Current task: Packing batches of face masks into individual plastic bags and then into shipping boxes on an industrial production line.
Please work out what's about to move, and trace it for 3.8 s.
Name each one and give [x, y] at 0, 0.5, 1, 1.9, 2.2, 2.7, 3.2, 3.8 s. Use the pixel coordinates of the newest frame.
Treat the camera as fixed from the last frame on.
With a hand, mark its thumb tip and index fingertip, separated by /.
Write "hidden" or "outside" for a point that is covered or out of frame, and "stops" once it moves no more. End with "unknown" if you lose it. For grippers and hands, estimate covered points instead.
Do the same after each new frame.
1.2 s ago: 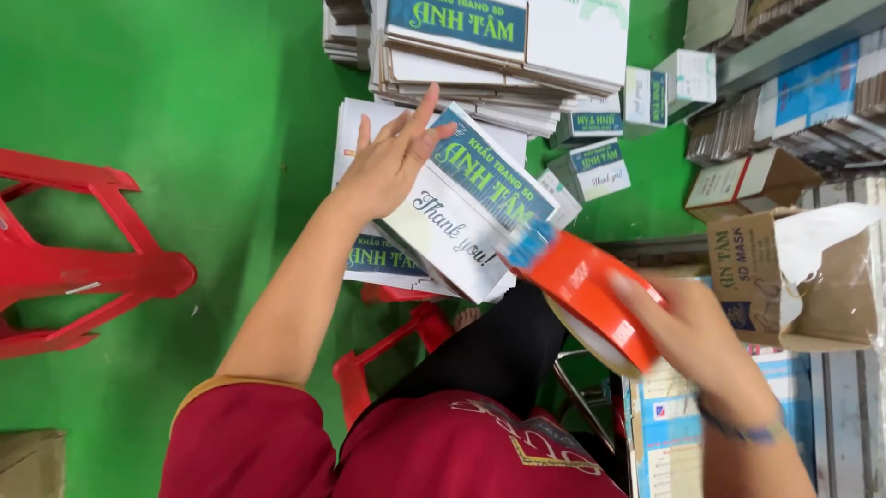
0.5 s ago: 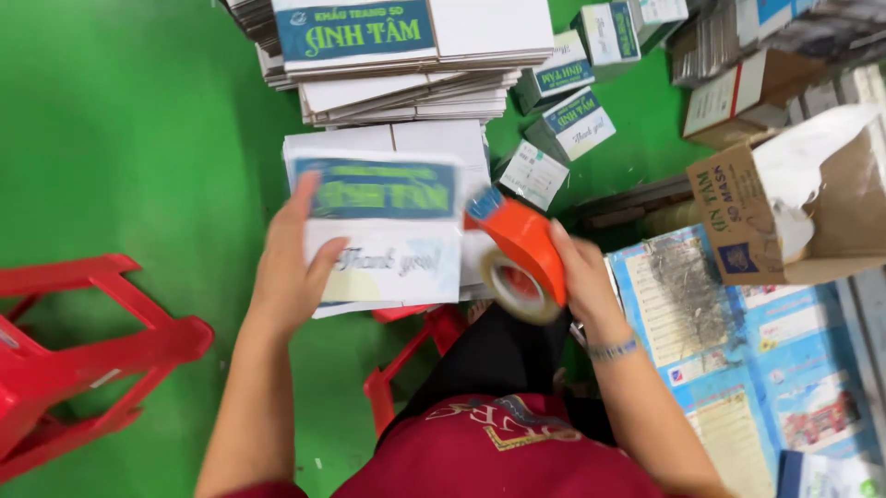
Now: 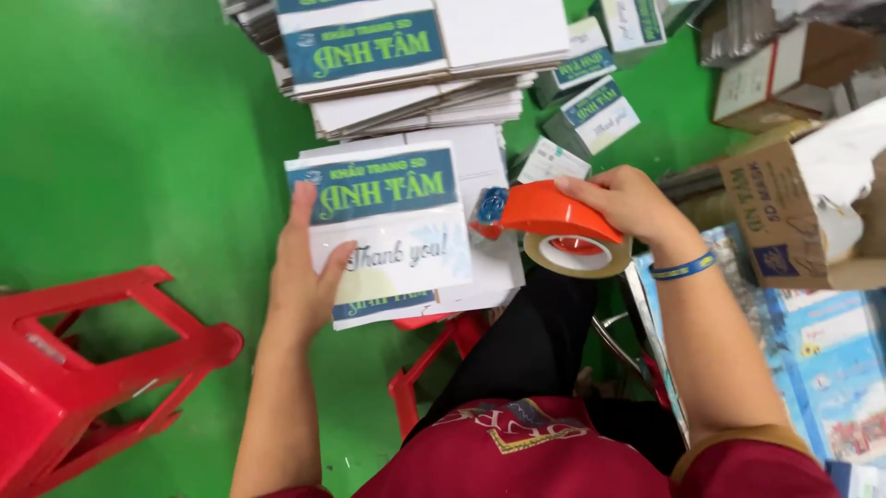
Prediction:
orange tape dispenser: [556, 225] [568, 213] [582, 235] [658, 321] [641, 300] [630, 336] [596, 237] [454, 149]
white and blue 'Thank you' mask box: [379, 224] [366, 211] [394, 214] [369, 196] [364, 186] stops
left hand: [351, 247]/[302, 189] [337, 238]/[304, 184] [492, 241]/[490, 233] [465, 219]/[471, 176] [536, 254]/[541, 215] [535, 287]/[544, 285] [623, 361]/[616, 353] [389, 333]/[397, 316]
right hand: [569, 183]/[588, 208] [615, 174]/[593, 197] [649, 200]/[613, 212] [652, 306]/[693, 320] [711, 297]/[687, 295] [696, 360]/[676, 342] [634, 256]/[635, 262] [456, 173]/[479, 158]

